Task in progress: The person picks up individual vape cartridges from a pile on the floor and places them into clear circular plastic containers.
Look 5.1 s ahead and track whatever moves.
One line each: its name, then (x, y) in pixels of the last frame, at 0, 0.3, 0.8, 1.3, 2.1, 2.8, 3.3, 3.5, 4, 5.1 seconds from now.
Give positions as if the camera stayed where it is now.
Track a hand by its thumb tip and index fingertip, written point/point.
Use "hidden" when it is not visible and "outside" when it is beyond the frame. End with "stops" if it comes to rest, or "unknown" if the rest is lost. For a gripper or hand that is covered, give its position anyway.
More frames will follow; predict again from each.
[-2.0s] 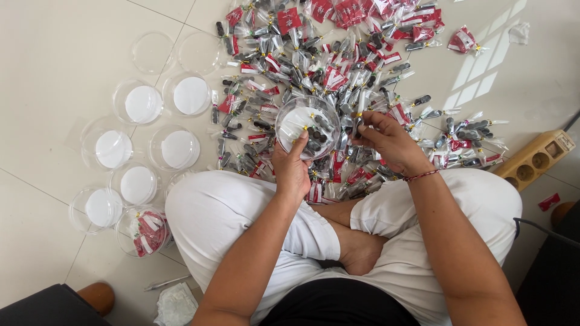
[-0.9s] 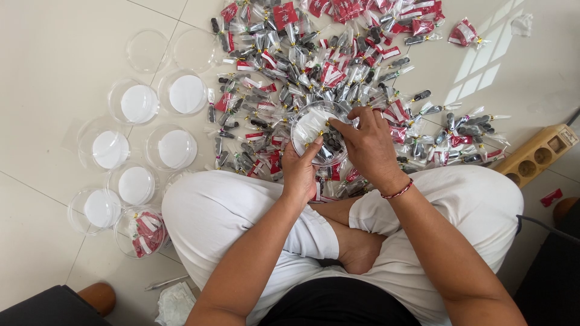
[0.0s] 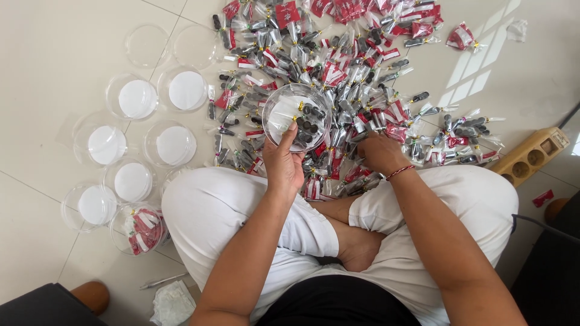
clear round plastic container: (297, 119) (298, 119) (299, 121) (299, 121) (301, 122) (323, 132) (325, 133) (324, 131) (300, 118) (300, 128)
wrapped cartridge with gold tie: hidden hidden hidden hidden (354, 129) (329, 126) (332, 124) hidden hidden hidden
left hand: (296, 123)/(282, 119) (296, 125)/(283, 122) (297, 126)/(283, 123) (297, 126)/(283, 124) (298, 127)/(285, 123) (323, 135)/(309, 134) (326, 135)/(313, 134) (325, 134)/(312, 132) (296, 126)/(283, 123) (290, 139)/(286, 134)
right hand: (365, 162)/(360, 157) (364, 165)/(361, 159) (363, 123)/(360, 122) (370, 143)/(364, 141) (363, 130)/(362, 131) (342, 130)/(343, 127) (347, 125)/(344, 121) (360, 113)/(355, 104) (369, 132)/(364, 129) (394, 133)/(400, 128)

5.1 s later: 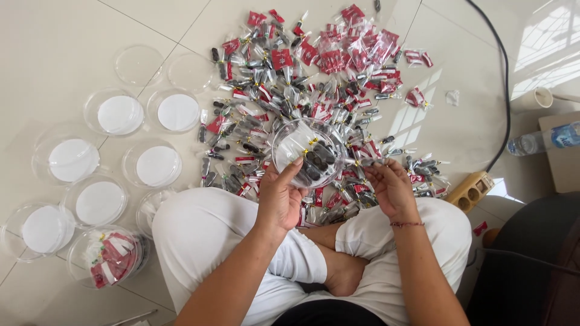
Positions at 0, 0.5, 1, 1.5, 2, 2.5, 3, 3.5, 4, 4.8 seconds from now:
clear round plastic container: (308, 153) (294, 145) (293, 142) (291, 141) (285, 139) (280, 137) (283, 138) (284, 139) (287, 140) (337, 174)
wrapped cartridge with green tie: hidden hidden hidden hidden hidden hidden (329, 154) (327, 156) (324, 157) (375, 152)
left hand: (301, 162)/(292, 158) (287, 153)/(280, 147) (285, 152)/(278, 148) (284, 149)/(277, 145) (280, 149)/(272, 146) (274, 144)/(266, 141) (277, 147)/(267, 143) (278, 147)/(269, 142) (281, 148)/(272, 146) (319, 160)/(311, 157)
right hand: (377, 165)/(382, 161) (361, 176)/(356, 171) (345, 162)/(342, 156) (335, 189)/(334, 179) (337, 172)/(342, 160) (312, 163)/(316, 155) (327, 165)/(338, 147) (329, 164)/(330, 158) (326, 167)/(324, 163) (383, 161)/(369, 150)

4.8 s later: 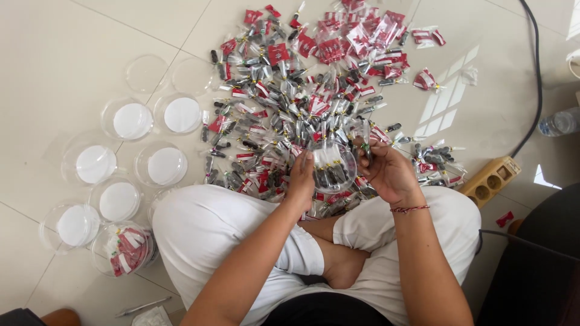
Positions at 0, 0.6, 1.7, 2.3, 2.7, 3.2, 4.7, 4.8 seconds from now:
clear round plastic container: (330, 167) (337, 181) stops
wrapped cartridge with green tie: (366, 142) (354, 158) (320, 162) (321, 162) (321, 165) (322, 171) (313, 165) (316, 162)
left hand: (309, 153)/(305, 150) (333, 171)/(311, 163) (323, 172)/(321, 153) (320, 164)/(315, 160) (313, 159)/(315, 162) (322, 163)/(323, 160) (309, 152)/(314, 159) (323, 161)/(316, 158)
right hand: (374, 151)/(360, 141) (363, 166)/(354, 158) (326, 166)/(324, 166) (327, 167)/(325, 167) (331, 164)/(328, 164) (332, 163)/(329, 160) stops

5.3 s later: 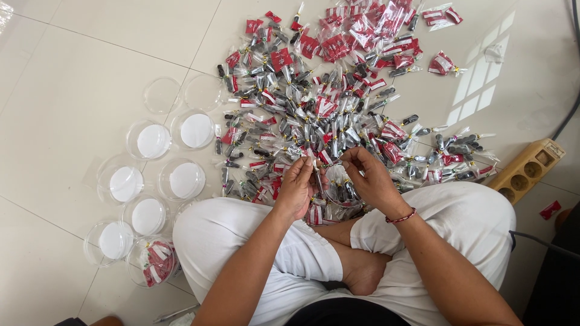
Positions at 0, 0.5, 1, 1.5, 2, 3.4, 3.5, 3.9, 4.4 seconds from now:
wrapped cartridge with green tie: (316, 172) (315, 170) (313, 172) (311, 173) (308, 176) (315, 177) (315, 177) (323, 184) (316, 177)
left hand: (310, 160)/(320, 164) (324, 170)/(327, 168) (325, 168)/(326, 170) (326, 169)/(327, 172) (326, 169)/(324, 171) (337, 178)/(337, 177) (336, 179)/(337, 180) stops
right hand: (345, 163)/(342, 158) (351, 158)/(348, 154) (328, 167)/(329, 170) (353, 146)/(354, 147) (339, 158)/(340, 158) (329, 168)/(331, 163) (329, 169)/(332, 167) (333, 163)/(336, 164) (359, 143)/(354, 143)

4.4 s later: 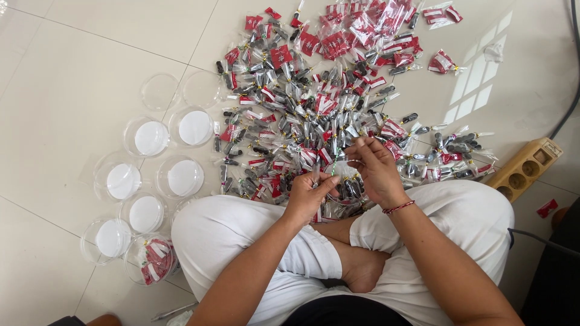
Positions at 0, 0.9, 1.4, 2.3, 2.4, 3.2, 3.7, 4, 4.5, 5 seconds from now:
wrapped cartridge with green tie: (316, 176) (313, 177) (323, 185) (325, 170) (327, 168) (330, 168) (328, 170) (330, 171) (332, 174) (332, 166)
left hand: (337, 179)/(338, 182) (335, 176)/(335, 175) (342, 185)/(342, 184) (325, 180)/(330, 168) (331, 179)/(331, 166) (328, 171)/(326, 167) (326, 171)/(326, 171) (327, 171)/(325, 171) (330, 178)/(321, 171) (332, 172)/(327, 168)
right hand: (359, 141)/(354, 142) (338, 158)/(333, 154) (344, 151)/(345, 151) (365, 141)/(364, 139) (357, 146)/(356, 145) (332, 172)/(334, 174) (331, 173)/(331, 173) (333, 175)/(332, 174) (331, 181)/(324, 181) (332, 172)/(328, 169)

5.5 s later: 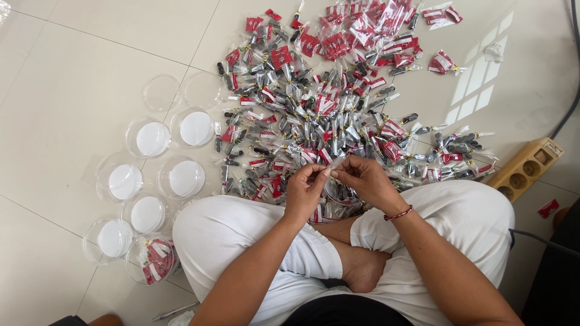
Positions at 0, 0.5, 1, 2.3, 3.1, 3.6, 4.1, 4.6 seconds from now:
wrapped cartridge with green tie: (331, 168) (327, 169) (343, 198) (327, 172) (325, 168) (326, 171) (330, 170) (331, 170)
left hand: (327, 170)/(328, 171) (323, 168)/(323, 170) (343, 197)/(342, 197) (322, 171)/(325, 174) (320, 167)/(321, 171) (323, 170)/(323, 172) (326, 171)/(327, 172) (334, 177)/(330, 171)
right hand: (334, 173)/(335, 174) (340, 171)/(335, 171) (339, 181)/(345, 173) (330, 173)/(333, 179) (321, 174)/(324, 172) (329, 175)/(330, 177) (333, 174)/(333, 177) (336, 173)/(335, 174)

